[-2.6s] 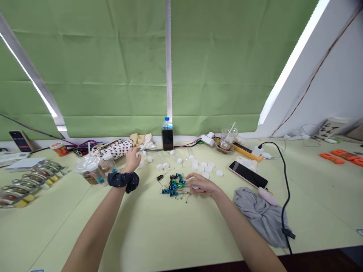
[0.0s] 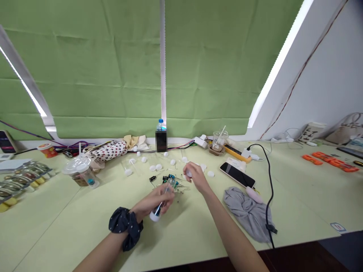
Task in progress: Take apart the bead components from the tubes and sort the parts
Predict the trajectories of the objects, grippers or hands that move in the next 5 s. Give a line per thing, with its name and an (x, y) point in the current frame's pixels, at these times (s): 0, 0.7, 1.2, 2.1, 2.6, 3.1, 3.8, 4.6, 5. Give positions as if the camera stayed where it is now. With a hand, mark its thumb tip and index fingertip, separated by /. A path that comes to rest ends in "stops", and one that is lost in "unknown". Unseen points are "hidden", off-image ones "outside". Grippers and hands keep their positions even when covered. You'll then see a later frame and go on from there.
clear tube with white end cap: (161, 203) (158, 199) (157, 193) hidden hidden (113, 167) stops
clear tube with white end cap: (91, 181) (91, 181) (91, 181) (91, 181) (91, 181) (88, 179) (122, 175) (170, 185) (164, 185)
white tube cap: (96, 185) (96, 185) (96, 185) hidden hidden hidden hidden (182, 179) (207, 165)
white tube cap: (189, 174) hidden hidden hidden (198, 169) hidden hidden hidden hidden
blue bead component with pins: (158, 209) (154, 201) (165, 191) (172, 188) hidden hidden hidden hidden hidden
blue bead component with pins: (91, 181) (91, 181) (91, 181) (91, 181) (91, 181) (89, 181) (122, 177) (166, 187) (158, 189)
left hand: (174, 197)/(171, 197) (171, 186)/(167, 198) (169, 190)/(168, 191) (131, 179)/(137, 173) (119, 169)/(123, 160) (98, 174)/(74, 172) (128, 176)/(124, 168) (168, 191)/(168, 188) (158, 180)/(165, 191)
right hand: (191, 162)/(190, 169) (172, 194)/(164, 196) (172, 191)/(168, 190) (177, 191)/(172, 187) (199, 167)/(197, 165) (174, 181)/(174, 171) (162, 194)/(159, 185) (183, 173)/(182, 182) (209, 160)/(204, 166)

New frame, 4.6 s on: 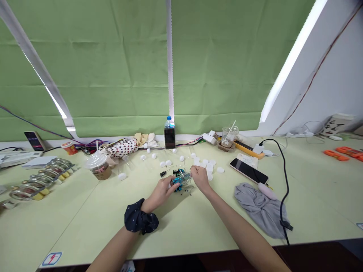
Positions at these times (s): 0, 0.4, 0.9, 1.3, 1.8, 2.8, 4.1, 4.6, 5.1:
clear tube with white end cap: (180, 179) (174, 178) (170, 175) (165, 175) (153, 171) (141, 159) (137, 163) stops
white tube cap: (192, 174) (218, 160) hidden hidden hidden hidden hidden hidden hidden
blue bead component with pins: (176, 181) (169, 182) (166, 178) (168, 175) (177, 177) hidden hidden hidden hidden
left hand: (179, 185)/(178, 182) (169, 174)/(176, 184) (165, 171)/(165, 181) (162, 171)/(160, 175) (153, 169)/(152, 168) (144, 162)/(139, 159) (165, 173)/(166, 173) (233, 227)/(234, 221) outside
right hand: (193, 168)/(192, 177) (219, 155)/(214, 161) (186, 171)/(182, 169) (180, 182)/(175, 180) (181, 177)/(182, 182) (209, 161)/(207, 161) (190, 172)/(186, 172) (184, 166)/(178, 165) (179, 173)/(173, 175)

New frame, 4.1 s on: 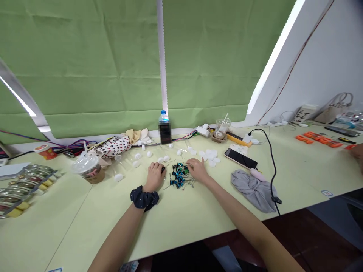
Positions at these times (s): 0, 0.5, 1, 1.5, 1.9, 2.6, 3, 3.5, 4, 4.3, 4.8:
blue bead component with pins: hidden hidden hidden hidden hidden (178, 179) (169, 178) (168, 171) (162, 166) stops
left hand: (165, 169)/(165, 169) (240, 211)/(239, 205) (290, 254)/(271, 247) (293, 250)/(272, 239) (285, 248)/(273, 239) (178, 182)/(177, 181) (172, 180)/(172, 179) (168, 169)/(169, 167) (160, 164)/(160, 163) (164, 167)/(166, 161) (164, 167)/(166, 162)
right hand: (189, 165)/(186, 165) (183, 160)/(177, 159) (179, 167)/(173, 170) (186, 167)/(182, 168) (183, 169)/(180, 170) (194, 166)/(192, 166) (194, 168)/(191, 168) (186, 171)/(183, 170) (169, 193)/(171, 190) (167, 195)/(171, 192) (173, 181)/(170, 184)

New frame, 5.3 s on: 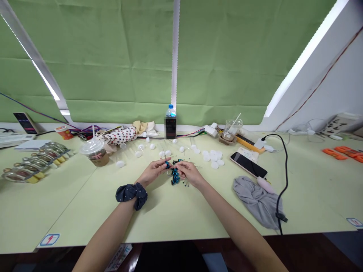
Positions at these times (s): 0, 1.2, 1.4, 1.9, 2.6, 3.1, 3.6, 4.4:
blue bead component with pins: (168, 165) (173, 166) (173, 167) (174, 169) (175, 170) (171, 168) (167, 171) (162, 166)
left hand: (167, 165)/(171, 159) (174, 170)/(177, 164) (175, 170)/(176, 164) (174, 171)/(177, 168) (176, 173)/(178, 169) (172, 172)/(175, 168) (167, 175)/(170, 171) (165, 167)/(167, 166)
right hand: (177, 165)/(175, 168) (176, 167)/(174, 169) (176, 167)/(175, 170) (177, 169)/(178, 173) (179, 171)/(179, 173) (176, 170)/(172, 173) (171, 173)/(173, 174) (173, 170)/(170, 174)

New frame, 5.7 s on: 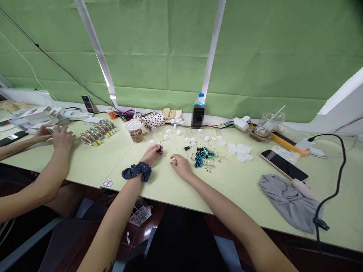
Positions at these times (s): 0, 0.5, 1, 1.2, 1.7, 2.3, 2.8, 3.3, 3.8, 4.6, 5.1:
blue bead component with pins: (160, 150) (174, 149) (188, 149) (193, 152) (181, 142) (191, 151) (197, 154) (193, 156) (194, 155) (194, 157) (191, 152)
left hand: (162, 147)/(163, 147) (182, 145)/(181, 146) (192, 148)/(193, 147) (197, 154)/(198, 152) (184, 142)/(183, 141) (194, 154)/(193, 151) (196, 150)/(194, 156) (195, 149)/(193, 151) (195, 149)/(194, 153) (198, 154)/(196, 158) (196, 151)/(193, 152)
right hand: (173, 162)/(171, 159) (188, 163)/(181, 162) (199, 155)/(195, 153) (203, 150)/(204, 149) (200, 153)/(198, 158) (198, 152)/(196, 156) (197, 154)/(198, 152) (195, 156)/(196, 155) (195, 156)/(197, 155) (193, 159)/(195, 155) (209, 117)/(210, 117)

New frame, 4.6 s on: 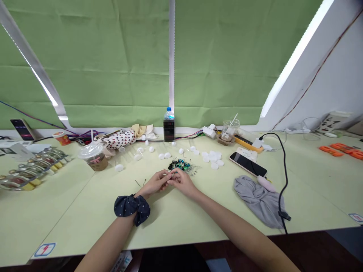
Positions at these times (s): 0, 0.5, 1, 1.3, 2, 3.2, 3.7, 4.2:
left hand: (172, 175)/(171, 179) (170, 171)/(168, 173) (169, 170)/(172, 174) (172, 171)/(172, 174) (175, 173)/(173, 175) (174, 175)/(172, 169) (176, 180)/(174, 180) (173, 174)/(171, 181)
right hand: (168, 183)/(170, 176) (180, 132)/(180, 131) (173, 125)/(175, 125) (173, 124)/(175, 125) (172, 125)/(175, 126) (167, 173)/(171, 174) (175, 180)/(177, 178) (176, 185)/(176, 185)

